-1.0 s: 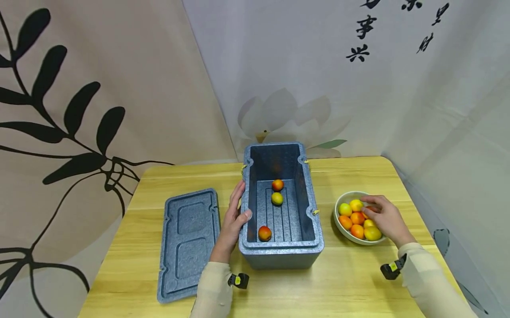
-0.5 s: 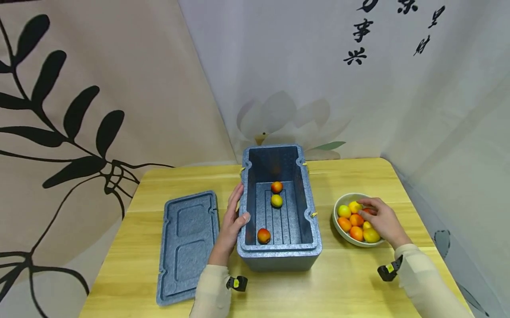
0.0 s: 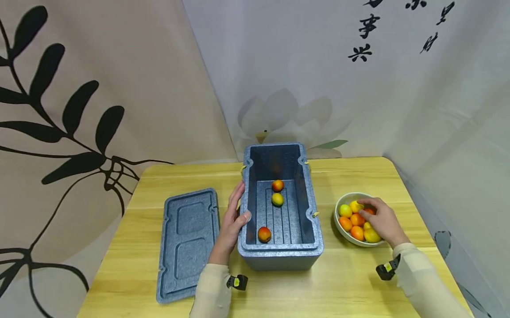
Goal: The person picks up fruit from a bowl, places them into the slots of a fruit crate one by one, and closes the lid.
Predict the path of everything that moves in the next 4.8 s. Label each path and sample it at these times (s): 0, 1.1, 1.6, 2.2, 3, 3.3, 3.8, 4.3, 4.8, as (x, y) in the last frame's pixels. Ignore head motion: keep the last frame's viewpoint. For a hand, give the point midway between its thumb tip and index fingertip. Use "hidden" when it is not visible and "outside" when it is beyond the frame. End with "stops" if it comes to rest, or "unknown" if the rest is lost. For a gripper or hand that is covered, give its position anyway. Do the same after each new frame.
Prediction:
orange-red nectarine: (369, 212) (363, 215) (364, 210) (358, 195) (343, 176) (337, 173) (326, 165) (314, 159) (299, 158)
right hand: (354, 206) (355, 212) (355, 207) (353, 193) (340, 172) (334, 169) (325, 163) (316, 156) (303, 155)

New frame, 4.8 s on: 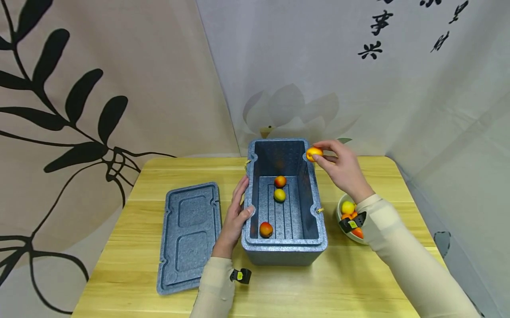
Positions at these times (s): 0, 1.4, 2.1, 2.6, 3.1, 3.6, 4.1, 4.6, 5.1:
orange-red nectarine: (314, 155) (297, 156) (292, 194) stops
right hand: (309, 152) (291, 154) (294, 159) (310, 159) (327, 170) (343, 184) (351, 201) (340, 207) (339, 208)

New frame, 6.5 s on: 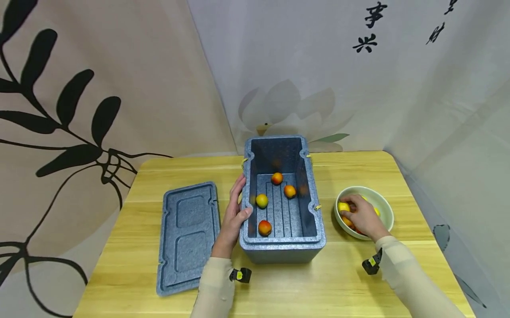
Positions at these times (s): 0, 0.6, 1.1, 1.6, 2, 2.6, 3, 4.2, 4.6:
greenish-yellow round fruit: (343, 207) (347, 202) (349, 192) (349, 182) (346, 171) (336, 163) (329, 157) (302, 143) (292, 143)
right hand: (336, 206) (340, 201) (343, 191) (343, 180) (340, 170) (331, 162) (324, 156) (296, 143) (287, 143)

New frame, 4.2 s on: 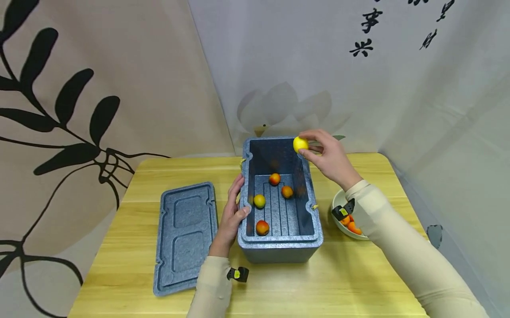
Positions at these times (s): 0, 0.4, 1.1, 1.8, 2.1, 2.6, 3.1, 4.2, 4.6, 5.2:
greenish-yellow round fruit: (300, 144) (290, 144) (289, 143) (289, 182) stops
right hand: (295, 144) (285, 144) (283, 143) (291, 144) (300, 145) (314, 150) (327, 157) (351, 188) (351, 195) (348, 201)

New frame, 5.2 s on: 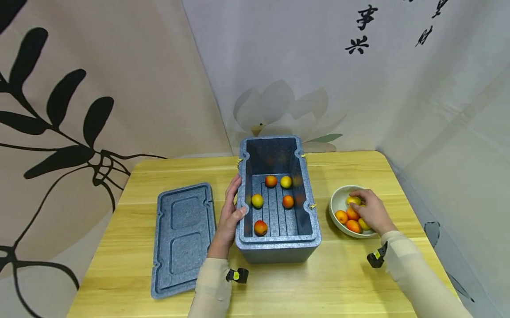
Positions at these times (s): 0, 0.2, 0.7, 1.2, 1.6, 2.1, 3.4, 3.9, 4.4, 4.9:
yellow round fruit: (353, 201) (352, 202) (350, 203) (349, 202) (349, 202) (350, 198) (352, 181) (345, 168) (339, 159) (328, 150)
right hand: (345, 200) (344, 201) (342, 200) (341, 200) (342, 200) (343, 197) (345, 179) (340, 167) (333, 158) (323, 149)

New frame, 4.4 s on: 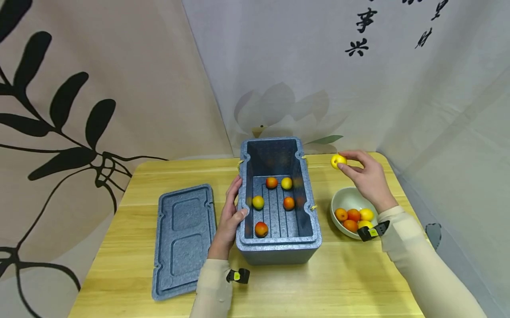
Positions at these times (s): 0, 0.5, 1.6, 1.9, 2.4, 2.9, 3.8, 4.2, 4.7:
yellow round fruit: (339, 161) (328, 152) (298, 138) (291, 135) (285, 133) (284, 135) (286, 189) stops
right hand: (333, 159) (324, 150) (295, 137) (288, 134) (280, 133) (279, 134) (280, 141) (286, 142) (310, 144)

